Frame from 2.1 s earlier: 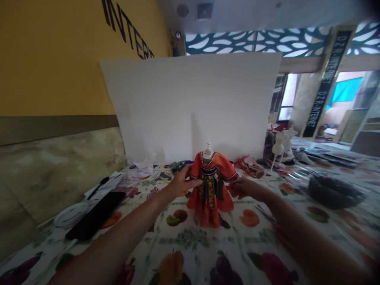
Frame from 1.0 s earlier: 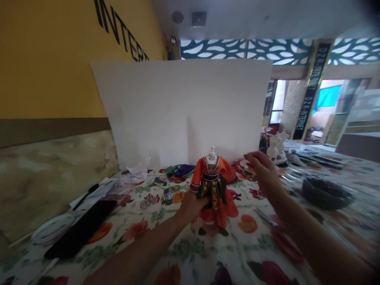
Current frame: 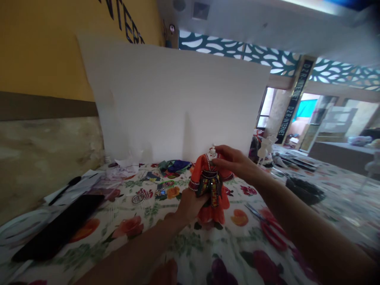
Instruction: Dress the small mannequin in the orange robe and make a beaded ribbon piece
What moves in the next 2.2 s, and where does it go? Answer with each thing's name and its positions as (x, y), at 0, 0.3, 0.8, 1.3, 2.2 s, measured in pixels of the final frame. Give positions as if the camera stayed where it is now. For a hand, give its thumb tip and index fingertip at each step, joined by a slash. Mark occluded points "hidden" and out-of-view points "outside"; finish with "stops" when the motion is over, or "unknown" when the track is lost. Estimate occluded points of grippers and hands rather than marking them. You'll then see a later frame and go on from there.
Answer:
right hand: (213, 160)/(210, 153) (212, 159)/(211, 156) (214, 155)/(214, 158) (212, 159)/(214, 157) (223, 165)/(219, 151)

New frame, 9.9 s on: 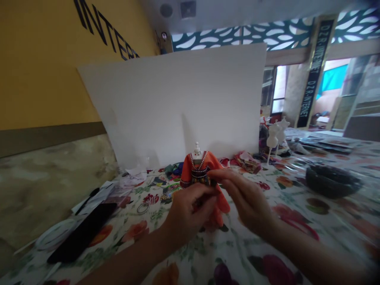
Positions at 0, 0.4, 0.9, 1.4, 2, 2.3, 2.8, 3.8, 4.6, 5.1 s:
left hand: (212, 198)/(217, 198) (197, 156)/(191, 145) (207, 155)/(204, 150) (204, 155)/(205, 152) (207, 155)/(207, 152) (206, 156)/(207, 151) (206, 155)/(206, 151) (204, 154)/(203, 149) (186, 160)/(187, 161) (187, 158)/(188, 159)
right hand: (225, 182)/(210, 175) (218, 153)/(215, 153) (208, 153)/(206, 151) (204, 150)/(204, 152) (207, 149)/(208, 152) (206, 151)/(207, 153) (205, 150)/(206, 152) (208, 152)/(208, 154) (207, 155)/(210, 157) (207, 153)/(210, 156)

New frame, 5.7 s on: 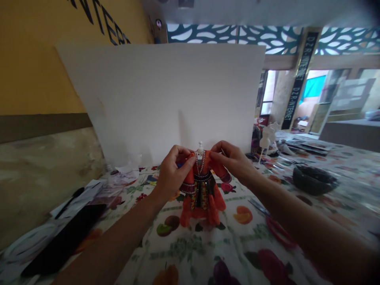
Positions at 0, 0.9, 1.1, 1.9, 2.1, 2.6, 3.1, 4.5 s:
left hand: (196, 157)/(190, 156) (203, 165)/(198, 150) (204, 166)/(198, 150) (202, 167)/(195, 152) (202, 167)/(195, 152) (203, 167)/(196, 153) (204, 168)/(197, 153) (209, 183)/(204, 158)
right hand: (209, 153)/(213, 156) (201, 160)/(209, 153) (200, 160)/(207, 153) (208, 176)/(206, 177) (207, 175)/(207, 177) (214, 171)/(213, 171) (212, 191)/(210, 197) (218, 190)/(211, 186)

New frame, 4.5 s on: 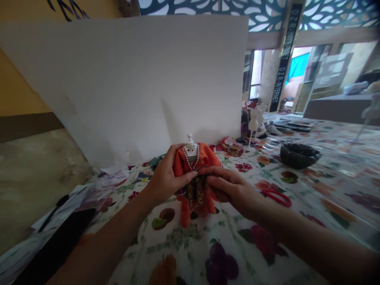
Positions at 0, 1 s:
right hand: (206, 179)/(199, 175) (205, 183)/(199, 165)

